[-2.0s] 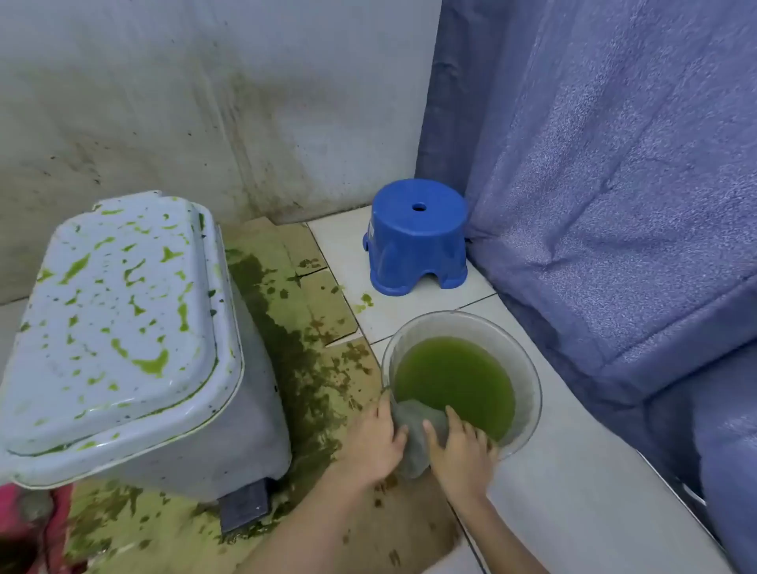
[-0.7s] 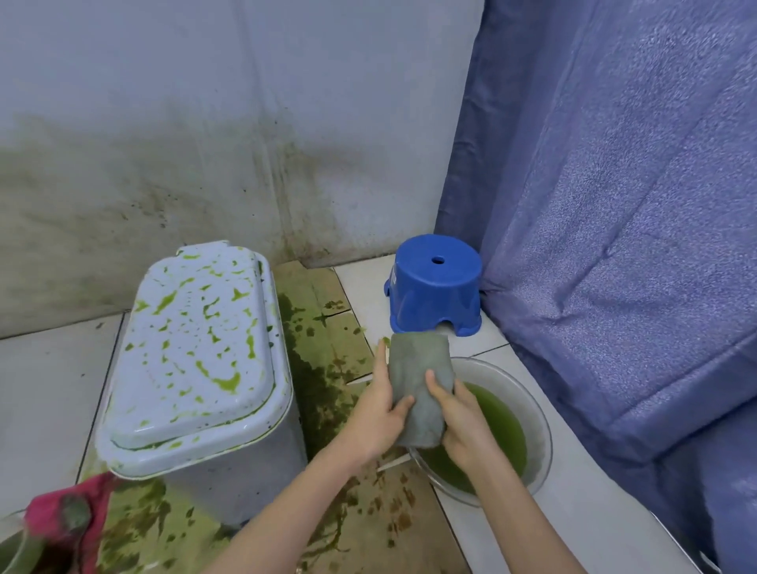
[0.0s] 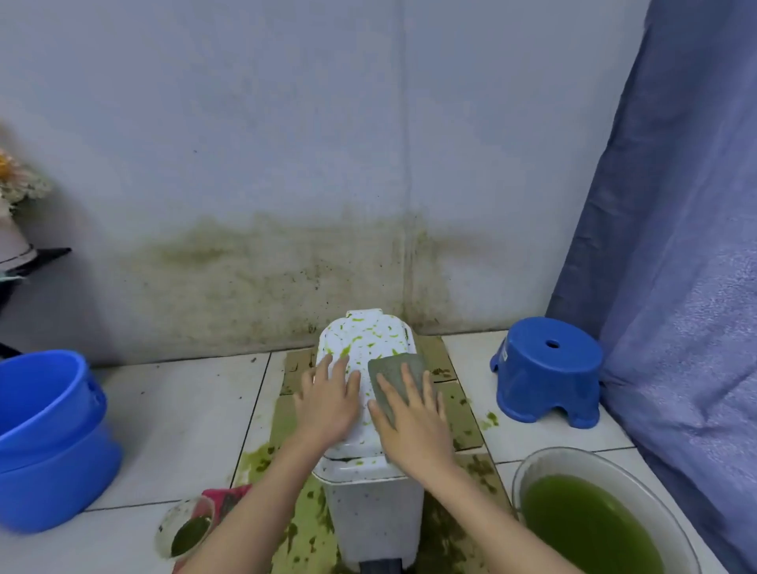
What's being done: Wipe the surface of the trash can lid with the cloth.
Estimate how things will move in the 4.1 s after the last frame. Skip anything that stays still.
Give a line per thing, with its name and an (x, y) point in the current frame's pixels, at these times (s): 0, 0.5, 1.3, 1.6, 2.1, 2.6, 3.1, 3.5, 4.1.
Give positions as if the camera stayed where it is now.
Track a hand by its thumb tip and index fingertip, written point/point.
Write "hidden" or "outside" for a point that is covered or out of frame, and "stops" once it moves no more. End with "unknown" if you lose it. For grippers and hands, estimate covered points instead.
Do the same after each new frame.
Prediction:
gray-green cloth: (397, 379) (391, 322) (407, 343) (414, 369) (374, 310) (352, 344) (358, 366) (391, 306) (413, 320)
left hand: (357, 369)/(348, 353) (360, 364)/(353, 347) (346, 365)/(349, 366) (346, 367)/(350, 365) (324, 362)/(335, 361) (317, 363)/(315, 355) (319, 364)/(304, 350) (334, 364)/(325, 350) (334, 365)/(331, 356)
right hand: (367, 400)/(379, 368) (385, 320)/(385, 306) (402, 323)/(402, 314) (414, 359)/(412, 343) (362, 321)/(364, 306) (354, 360)/(343, 339) (352, 390)/(346, 361) (396, 311)/(393, 300) (416, 307)/(420, 300)

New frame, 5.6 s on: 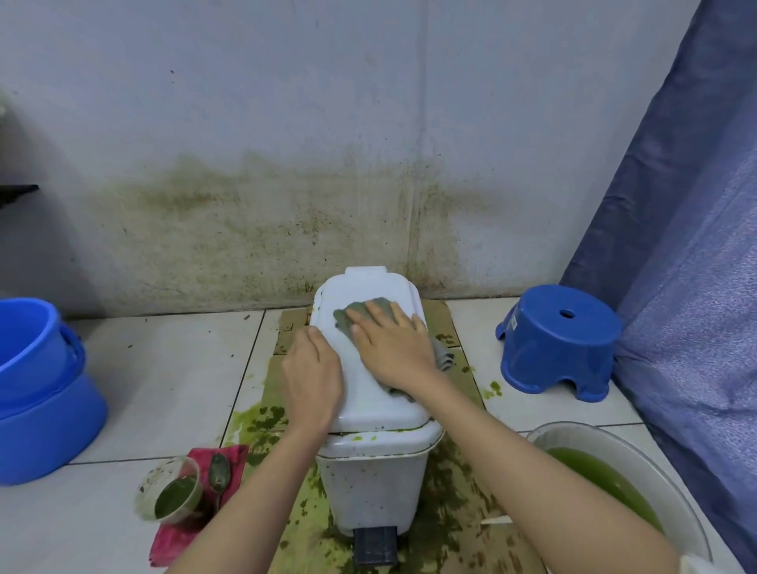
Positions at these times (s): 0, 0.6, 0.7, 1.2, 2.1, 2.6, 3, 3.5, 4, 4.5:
gray-green cloth: (369, 317) (379, 344) (378, 351) (346, 292) (360, 423) (381, 334) (359, 342) (377, 354) (348, 296) (352, 296)
left hand: (308, 328)/(322, 341) (401, 329)/(354, 306) (379, 323)/(334, 297) (340, 272)/(339, 267) (339, 439)/(331, 414) (384, 297)/(361, 268) (349, 309)/(307, 300) (380, 318)/(368, 294) (356, 271)/(344, 264) (353, 266)/(336, 267)
right hand: (355, 325)/(350, 304) (429, 286)/(417, 287) (400, 292)/(384, 310) (397, 291)/(393, 289) (391, 333)/(401, 308) (412, 328)/(407, 307) (411, 327)/(411, 308) (413, 332)/(414, 310) (408, 323)/(411, 304) (410, 325)/(412, 306)

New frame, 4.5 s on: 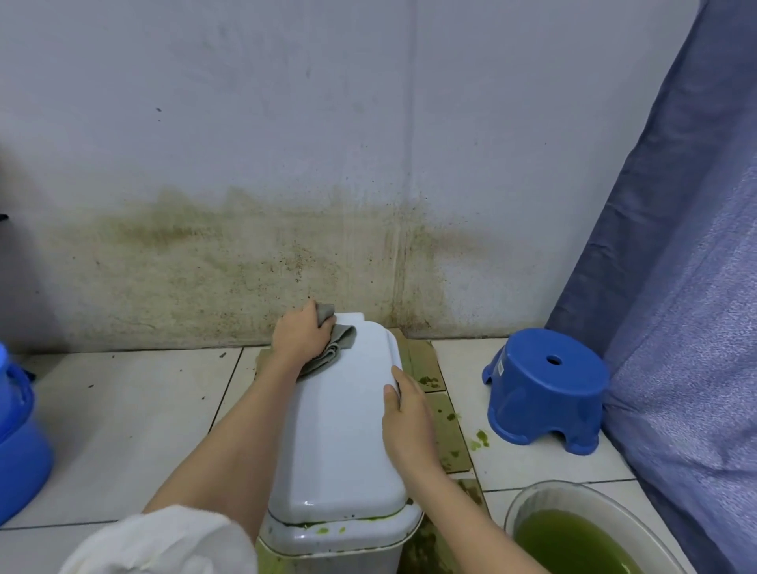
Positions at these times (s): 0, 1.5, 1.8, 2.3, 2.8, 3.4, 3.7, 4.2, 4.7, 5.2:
gray-green cloth: (331, 343) (330, 342) (321, 403) (312, 547) (333, 495) (278, 563) (299, 540) (391, 512) (303, 548) (276, 562)
left hand: (333, 312)/(315, 312) (337, 316)/(326, 296) (321, 368)/(294, 332) (303, 544)/(282, 483) (403, 537)/(358, 460) (292, 512)/(259, 444) (277, 521)/(255, 487) (426, 510)/(430, 491) (316, 528)/(294, 516) (262, 482)/(267, 496)
right hand: (390, 382)/(393, 359) (366, 397)/(393, 363) (371, 397)/(395, 373) (376, 403)/(393, 392) (376, 402)/(393, 391) (370, 395)/(398, 368) (371, 393)/(394, 366) (370, 393)/(391, 368) (369, 394)/(381, 369) (366, 383)/(386, 363)

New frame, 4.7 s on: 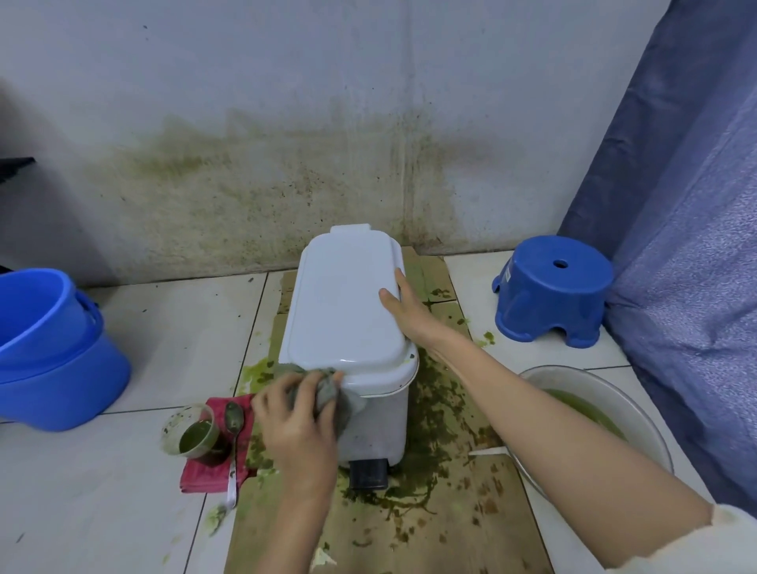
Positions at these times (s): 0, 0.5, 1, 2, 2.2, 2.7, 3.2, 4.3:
gray-green cloth: (325, 395) (305, 401) (324, 413) (280, 386) (304, 378) (333, 354) (391, 329) (398, 307)
left hand: (334, 381)/(317, 376) (289, 350)/(294, 360) (293, 378)/(284, 355) (325, 371)/(309, 336) (372, 345)/(359, 318) (279, 294)/(301, 281) (339, 318)/(336, 297) (339, 321)/(342, 300)
right hand: (373, 288)/(386, 272) (370, 279)/(390, 265) (387, 282)/(398, 269) (388, 277)/(395, 266) (384, 281)/(396, 272) (306, 401)/(319, 348) (392, 280)/(403, 277) (403, 274)/(406, 278)

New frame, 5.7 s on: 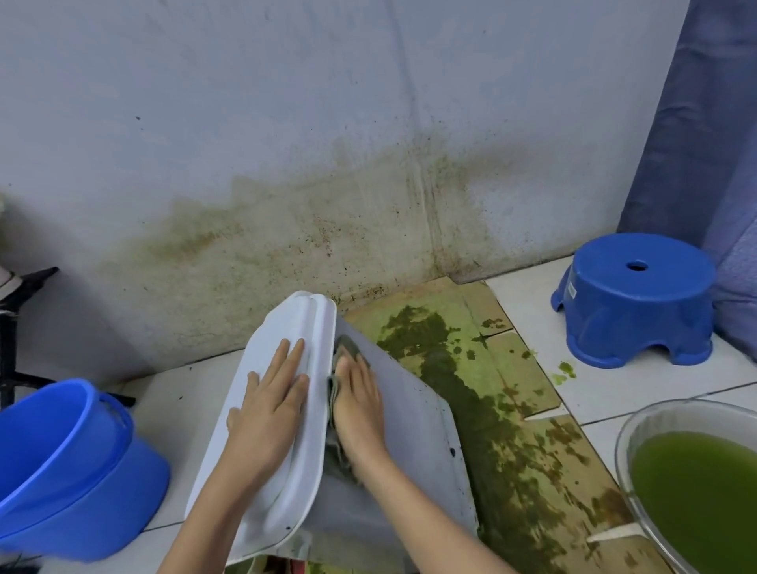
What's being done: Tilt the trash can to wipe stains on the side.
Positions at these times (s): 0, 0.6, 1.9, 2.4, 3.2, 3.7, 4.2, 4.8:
gray-green cloth: (338, 402) (373, 463) (441, 471) (367, 385) (387, 481) (450, 526) (428, 440) (381, 487)
white-lidded pedal trash can: (337, 444) (343, 432) (332, 446) (352, 435) (368, 434) (380, 440) (361, 436) (374, 440)
left hand: (307, 372)/(307, 335) (322, 357)/(333, 341) (329, 380)/(321, 338) (327, 378)/(320, 338) (340, 372)/(337, 334) (353, 369)/(348, 332) (331, 370)/(327, 335) (348, 363)/(344, 331)
right hand: (342, 358)/(345, 338) (371, 417)/(374, 388) (449, 446)/(456, 436) (371, 339)/(371, 332) (381, 473)/(376, 437) (457, 511)/(459, 486) (424, 406)/(427, 391) (373, 497)/(370, 447)

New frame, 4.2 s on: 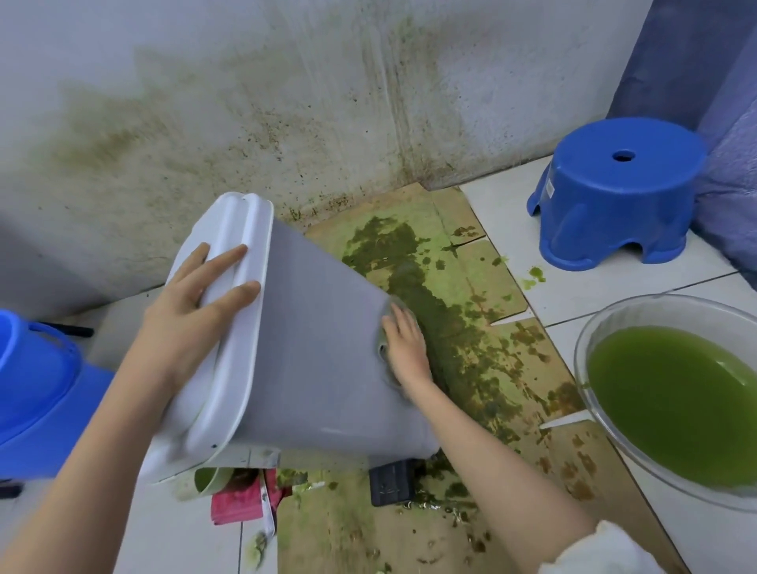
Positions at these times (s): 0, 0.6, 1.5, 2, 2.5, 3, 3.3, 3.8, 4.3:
gray-green cloth: (389, 349) (321, 397) (301, 407) (310, 397) (247, 404) (266, 288) (368, 308) (286, 340) (299, 375)
white-lidded pedal trash can: (290, 346) (302, 347) (278, 348) (273, 356) (275, 358) (257, 362) (261, 360) (281, 351) (294, 347)
left hand: (256, 276)/(248, 234) (274, 266)/(269, 228) (233, 283)/(226, 243) (230, 277)/(227, 243) (215, 271)/(225, 243) (214, 280)/(207, 244) (211, 301)/(193, 257) (251, 257)/(255, 229) (266, 243)/(270, 211)
right hand: (384, 316)/(389, 301) (311, 407)/(310, 358) (274, 400)/(283, 357) (305, 364)/(316, 330) (256, 355)/(253, 321) (241, 224)/(244, 227) (368, 275)/(360, 301) (277, 267)/(279, 250) (289, 285)/(291, 263)

